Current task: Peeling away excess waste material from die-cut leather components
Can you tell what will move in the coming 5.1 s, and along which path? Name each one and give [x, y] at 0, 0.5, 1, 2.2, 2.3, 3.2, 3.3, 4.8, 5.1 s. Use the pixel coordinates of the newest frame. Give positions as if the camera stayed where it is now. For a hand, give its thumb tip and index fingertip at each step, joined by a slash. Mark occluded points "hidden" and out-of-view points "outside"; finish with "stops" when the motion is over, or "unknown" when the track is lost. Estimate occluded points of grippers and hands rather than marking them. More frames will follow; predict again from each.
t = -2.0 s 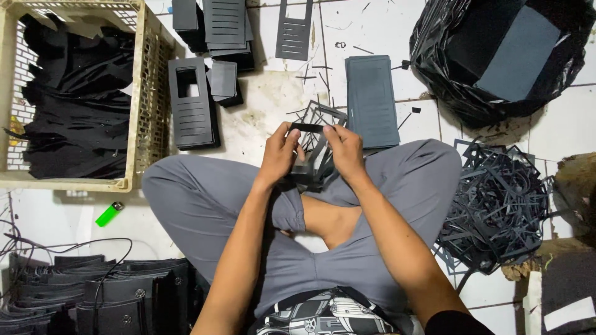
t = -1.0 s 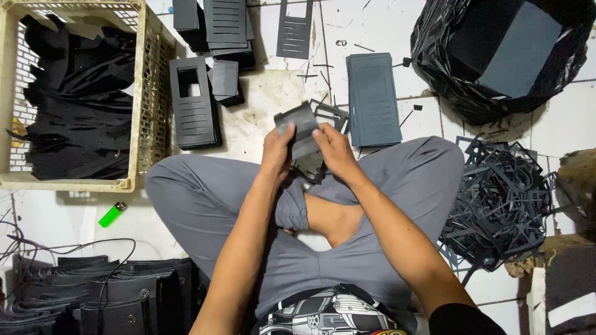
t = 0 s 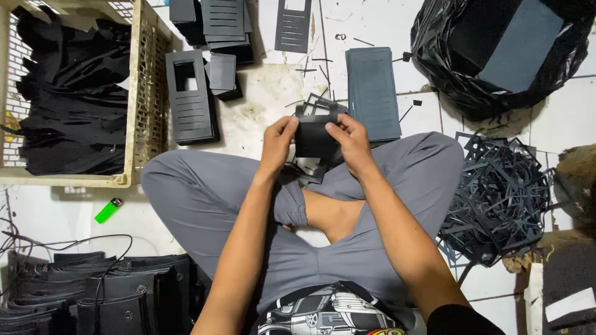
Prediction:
black slotted leather panel with window: [316, 135] [313, 135] [307, 126] [307, 131] [309, 132] [303, 140] [304, 137] [310, 132] [305, 124]
left hand: [297, 119]/[303, 123] [308, 128]/[306, 128] [300, 122]/[299, 119] [303, 126]/[303, 127] [303, 126]/[303, 127] [297, 126]/[299, 132] [299, 126]/[300, 132] [305, 130]/[302, 130] [302, 133]/[299, 129]
right hand: [327, 127]/[327, 119] [315, 134]/[317, 131] [321, 126]/[318, 126] [311, 130]/[313, 135] [310, 130]/[312, 133] [301, 142]/[301, 143] [304, 138]/[305, 139] [320, 126]/[318, 127] [319, 129]/[317, 120]

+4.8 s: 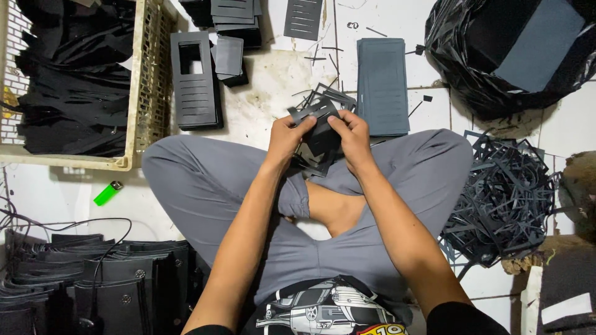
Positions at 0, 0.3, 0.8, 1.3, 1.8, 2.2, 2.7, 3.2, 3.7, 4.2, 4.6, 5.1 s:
black slotted leather panel with window: [318, 123] [313, 114] [319, 119] [321, 120] [321, 118] [318, 115] [321, 125] [311, 116] [317, 125] [314, 124] [301, 112] [313, 120]
left hand: [313, 121]/[310, 121] [309, 124]/[307, 120] [301, 111]/[298, 120] [311, 114]/[309, 115] [319, 121]/[313, 124] [319, 119]/[313, 124] [312, 116]/[311, 119] [301, 111]/[299, 113] [311, 117]/[309, 120] [313, 117]/[306, 119] [294, 107]/[289, 115] [307, 110]/[307, 108]
right hand: [329, 118]/[327, 119] [328, 120]/[326, 112] [334, 117]/[330, 107] [330, 122]/[329, 118] [324, 121]/[329, 122] [330, 119]/[330, 123] [338, 117]/[328, 109] [331, 115]/[328, 120] [321, 123]/[321, 122] [317, 127]/[318, 126] [334, 121]/[334, 132] [320, 123]/[320, 115]

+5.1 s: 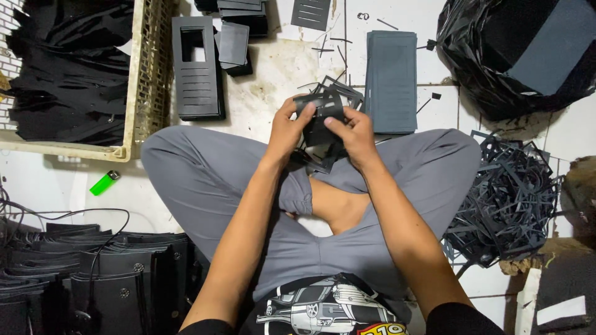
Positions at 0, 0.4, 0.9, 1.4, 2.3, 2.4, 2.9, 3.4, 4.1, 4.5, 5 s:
black slotted leather panel with window: [321, 115] [326, 116] [324, 113] [323, 112] [317, 110] [311, 105] [325, 108] [321, 105] stops
left hand: [316, 105]/[315, 103] [316, 114]/[312, 120] [325, 115]/[321, 117] [316, 107]/[316, 109] [316, 109]/[307, 115] [306, 104]/[302, 107] [325, 115]/[318, 112] [320, 112]/[318, 104] [324, 117]/[322, 122] [321, 114]/[322, 117] [319, 112]/[320, 117]
right hand: [329, 119]/[329, 110] [330, 117]/[331, 111] [326, 118]/[332, 122] [346, 112]/[339, 106] [336, 122]/[332, 122] [338, 129]/[331, 126] [332, 120]/[335, 125] [338, 116]/[335, 102] [332, 121]/[331, 125] [336, 120]/[333, 111] [338, 117]/[333, 114]

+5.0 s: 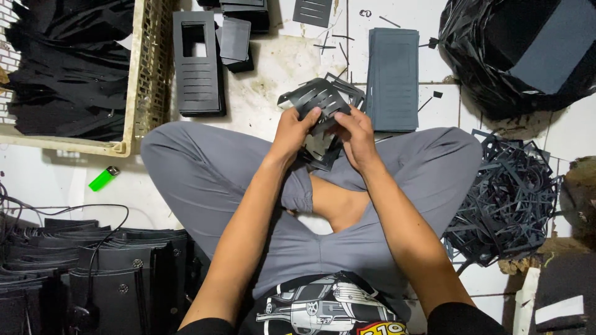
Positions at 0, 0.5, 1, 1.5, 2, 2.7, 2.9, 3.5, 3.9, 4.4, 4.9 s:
black slotted leather panel with window: [318, 102] [318, 103] [333, 122] [324, 118] [201, 50] [196, 64] stops
left hand: [320, 109]/[321, 115] [317, 108]/[316, 115] [319, 122]/[318, 112] [300, 116]/[301, 94] [161, 64]/[151, 32] [170, 84]/[168, 74] [174, 80]/[171, 72] [373, 105]/[378, 93] [381, 119]/[387, 96] stops
right hand: [339, 115]/[334, 112] [347, 115]/[342, 118] [349, 107]/[347, 97] [333, 119]/[342, 94] [220, 75]/[226, 43] [235, 99]/[231, 87] [297, 110]/[292, 101] [412, 107]/[424, 96] [428, 101]/[432, 91] stops

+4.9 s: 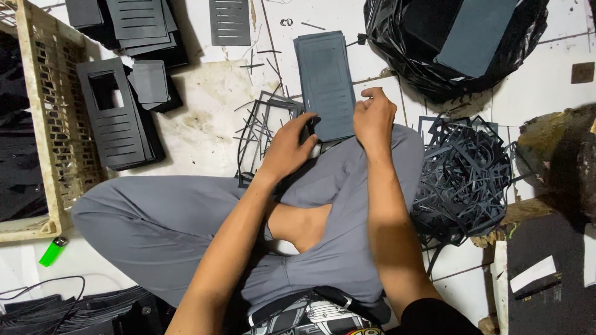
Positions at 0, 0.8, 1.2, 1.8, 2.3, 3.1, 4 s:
die-cut leather panel with blue-grey back: [326, 87] [304, 88] [266, 114] [255, 144] [263, 150] [268, 136] [270, 167]
small rectangular leather cutout: hidden hidden hidden [251, 124] [241, 115] [145, 89] [145, 89]
left hand: [314, 137]/[316, 114] [293, 121]/[292, 112] [281, 165]/[280, 148] [238, 129]/[246, 147] [244, 135]/[251, 141] [244, 132]/[253, 132] [265, 157]/[260, 171]
right hand: [361, 104]/[361, 97] [332, 99]/[331, 91] [273, 122]/[272, 105] [247, 141]/[260, 113] [249, 130]/[251, 114] [256, 116]/[273, 91] [281, 118]/[279, 117]

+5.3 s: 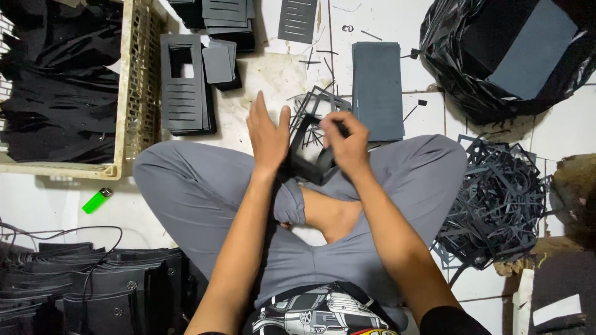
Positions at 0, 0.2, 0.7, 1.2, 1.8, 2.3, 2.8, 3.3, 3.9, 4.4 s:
die-cut leather panel with blue-grey back: [312, 152] [328, 139] [272, 105] [277, 104] [313, 121] [308, 120] [312, 122] [308, 122] [302, 124] [303, 118]
left hand: [286, 108]/[267, 96] [317, 130]/[317, 133] [259, 105]/[267, 113] [259, 103]/[266, 103] [306, 122]/[306, 125] [310, 126]/[308, 122] [308, 120]/[307, 118] [309, 126]/[307, 127] [302, 116]/[299, 118] [312, 127]/[307, 128]
right hand: [324, 122]/[324, 123] [351, 102]/[350, 104] [301, 137]/[309, 151] [316, 135]/[313, 135] [322, 125]/[322, 118] [318, 126]/[320, 126] [316, 127]/[320, 120] [315, 130]/[317, 131] stops

